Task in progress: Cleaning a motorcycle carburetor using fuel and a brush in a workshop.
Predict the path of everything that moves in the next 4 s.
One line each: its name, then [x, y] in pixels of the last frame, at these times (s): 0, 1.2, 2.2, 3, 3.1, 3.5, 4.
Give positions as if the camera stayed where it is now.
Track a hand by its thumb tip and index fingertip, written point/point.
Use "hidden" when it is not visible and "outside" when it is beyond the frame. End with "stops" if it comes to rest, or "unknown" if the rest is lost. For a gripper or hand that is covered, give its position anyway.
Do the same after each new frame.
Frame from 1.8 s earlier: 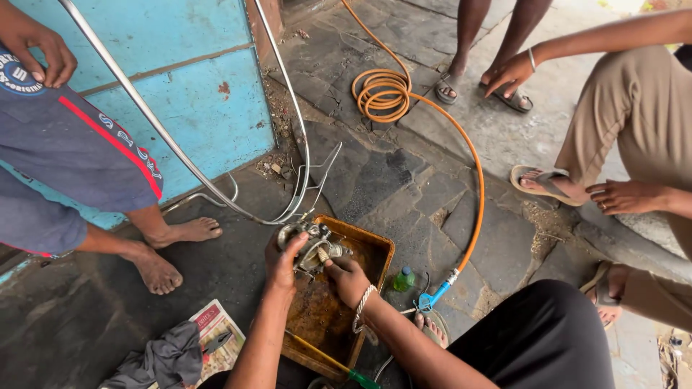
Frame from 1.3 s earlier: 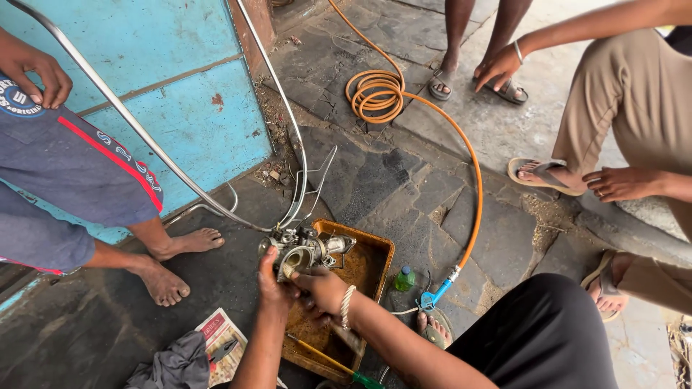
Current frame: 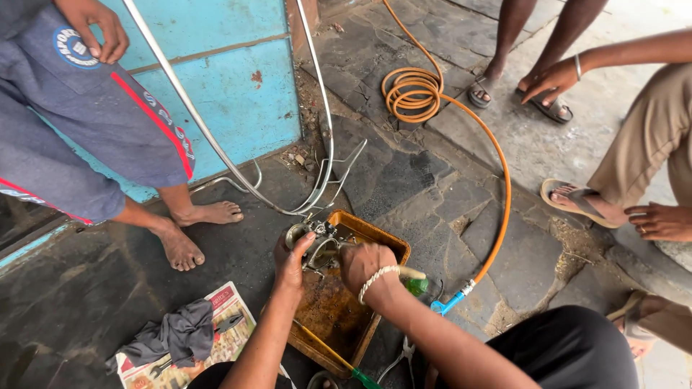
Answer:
metal carburetor body: [315, 245] [292, 283] [308, 269] [320, 270] [316, 270] [322, 271] [321, 269]
cream toothbrush: [373, 263] hidden [366, 248] [343, 275] [335, 280] [342, 280] [342, 277]
left hand: [307, 235]/[306, 228] [284, 271]/[277, 271] [281, 250]/[292, 252] [301, 249]/[305, 249] [299, 249]/[303, 249] [304, 249]/[295, 256] [307, 249]/[313, 248]
right hand: [340, 261]/[351, 268] [369, 293]/[374, 296] [373, 247]/[380, 249] [358, 275]/[372, 279] [354, 281]/[366, 287] [359, 278]/[374, 281] [363, 278]/[379, 283]

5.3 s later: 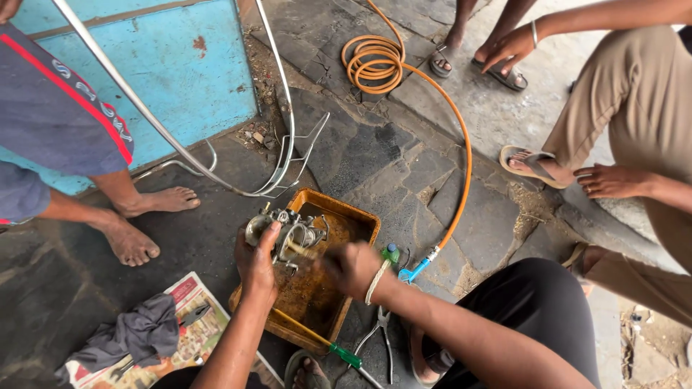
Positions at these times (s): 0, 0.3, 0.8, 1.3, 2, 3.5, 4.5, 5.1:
metal carburetor body: [287, 237] [276, 235] [275, 235] [258, 231] [281, 236] [316, 243] [307, 237] [314, 243]
cream toothbrush: [310, 254] [300, 255] [304, 251] [312, 245] [306, 237] [335, 260] [326, 256] [332, 259]
left hand: [275, 226]/[266, 222] [240, 224]/[248, 222] [246, 224]/[257, 221] [223, 220]/[239, 216] [243, 218]/[263, 218] [307, 227]/[301, 221] [309, 222]/[295, 214] [315, 228]/[299, 222]
right hand: [318, 262]/[326, 262] [318, 263]/[329, 271] [325, 260]/[333, 259] [340, 259]/[343, 258] [330, 249]/[344, 254] [347, 252]/[368, 247] [342, 249]/[357, 243] [345, 254]/[360, 251]

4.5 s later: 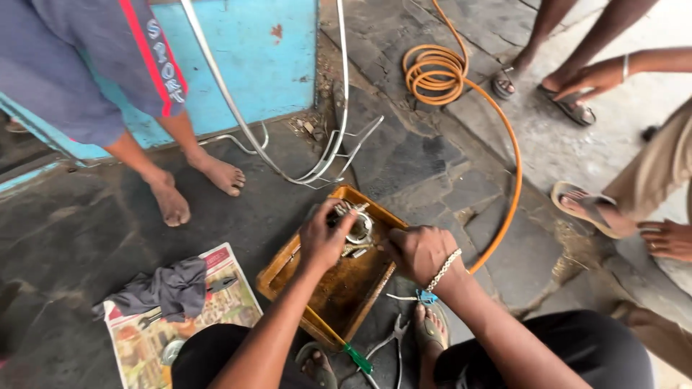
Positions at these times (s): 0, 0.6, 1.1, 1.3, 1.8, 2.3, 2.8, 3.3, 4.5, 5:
metal carburetor body: [353, 227] [357, 234] [353, 230] [355, 231] [361, 232] [359, 233] [339, 222] [339, 223] [340, 220] [361, 213]
cream toothbrush: [370, 247] [374, 253] [371, 248] [370, 249] [379, 250] [368, 255] [368, 243] [359, 243] [367, 207] [393, 197]
left hand: [358, 212]/[344, 202] [362, 220]/[346, 211] [360, 214]/[345, 208] [359, 219]/[344, 215] [366, 219]/[353, 215] [363, 219]/[351, 213] [338, 207]/[323, 206] [332, 206]/[320, 204] [313, 200]/[322, 202] [374, 246]/[351, 215]
right hand: [387, 245]/[401, 242] [388, 250]/[402, 251] [389, 245]/[410, 245] [388, 247]/[403, 244] [394, 250]/[411, 251] [384, 252]/[396, 249] [381, 251]/[397, 258] [376, 248]/[392, 254] [349, 264]/[361, 203] [378, 239]/[374, 227]

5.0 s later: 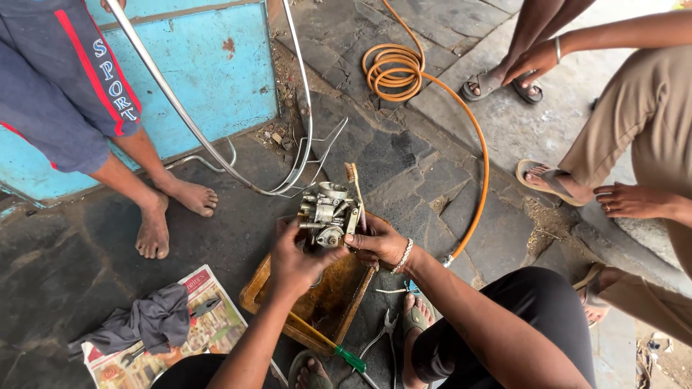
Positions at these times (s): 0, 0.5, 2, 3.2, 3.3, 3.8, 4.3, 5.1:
metal carburetor body: [328, 215] [308, 217] [319, 243] [297, 239] [293, 240] [293, 270] [289, 252] [307, 241]
cream toothbrush: [358, 196] [353, 189] [345, 242] [372, 242] [373, 250] [323, 226] [344, 221] [335, 232]
left hand: [343, 247]/[318, 218] [323, 237]/[299, 214] [331, 278]/[299, 219] [311, 267]/[279, 221] [308, 267]/[274, 225] [307, 281]/[273, 250] [304, 267]/[277, 241] [329, 269]/[278, 224]
right hand: [347, 239]/[343, 228] [356, 213]/[362, 196] [356, 243]/[380, 239] [382, 241]/[397, 248] [382, 252]/[393, 255] [329, 234]/[333, 236] [351, 228]/[355, 231] [353, 240]/[365, 243]

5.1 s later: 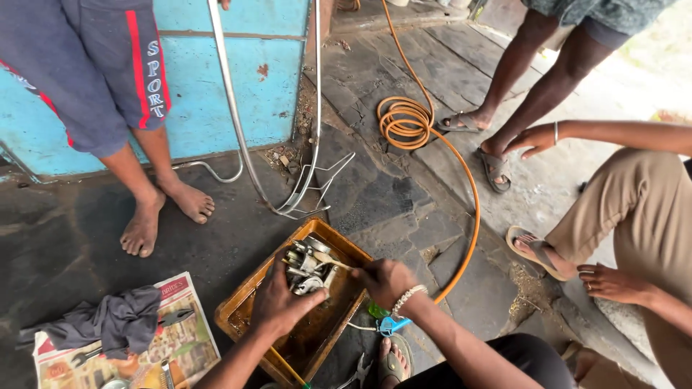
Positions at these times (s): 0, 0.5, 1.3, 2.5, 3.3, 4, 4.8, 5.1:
metal carburetor body: [308, 267] [310, 264] [310, 263] [309, 266] [320, 273] [323, 277] [285, 316] [300, 313]
cream toothbrush: [337, 263] [337, 263] [337, 257] [340, 264] [339, 279] [342, 286] [339, 261] [312, 273]
left hand: [326, 298]/[283, 247] [327, 294]/[287, 245] [324, 285]/[296, 255] [322, 294]/[298, 249] [321, 309]/[301, 246] [323, 314]/[306, 245] [298, 340]/[262, 291] [315, 334]/[279, 293]
right hand: [354, 272]/[363, 278] [355, 272]/[361, 277] [357, 268]/[365, 274] [360, 270]/[369, 274] [357, 279]/[367, 284] [362, 284]/[376, 285] [344, 271]/[349, 273] [330, 287]/[334, 284]

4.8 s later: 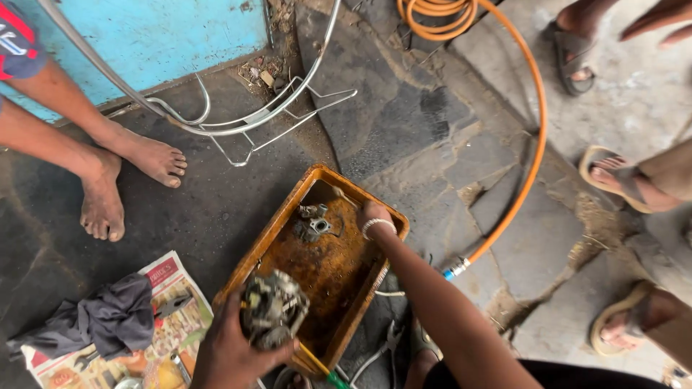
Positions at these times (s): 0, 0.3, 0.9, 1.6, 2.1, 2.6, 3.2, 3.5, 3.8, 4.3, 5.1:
metal carburetor body: [274, 309] [292, 304] [304, 274] [283, 280] [303, 260] [309, 259] [294, 259] [295, 252] [300, 256] [289, 252] [300, 259]
cream toothbrush: [348, 200] [321, 206] [340, 292] [315, 310] [327, 303] [324, 305] [318, 294] [310, 288] [299, 285] [294, 287] [343, 247]
left hand: [292, 341]/[243, 276] [311, 335]/[266, 273] [315, 336]/[276, 244] [297, 332]/[269, 240] [303, 309]/[292, 224] [295, 294]/[299, 222] [309, 309]/[264, 228] [300, 288]/[260, 217] [279, 277]/[264, 218] [295, 289]/[256, 213] [314, 309]/[251, 229]
right hand: [355, 212]/[362, 213] [342, 221]/[347, 217] [367, 295]/[390, 288] [343, 308]/[377, 301] [340, 310]/[378, 301] [335, 312]/[376, 305] [332, 317]/[351, 323] [319, 313]/[334, 319] [303, 304]/[318, 309] [308, 308]/[321, 318] [319, 280]/[335, 258]

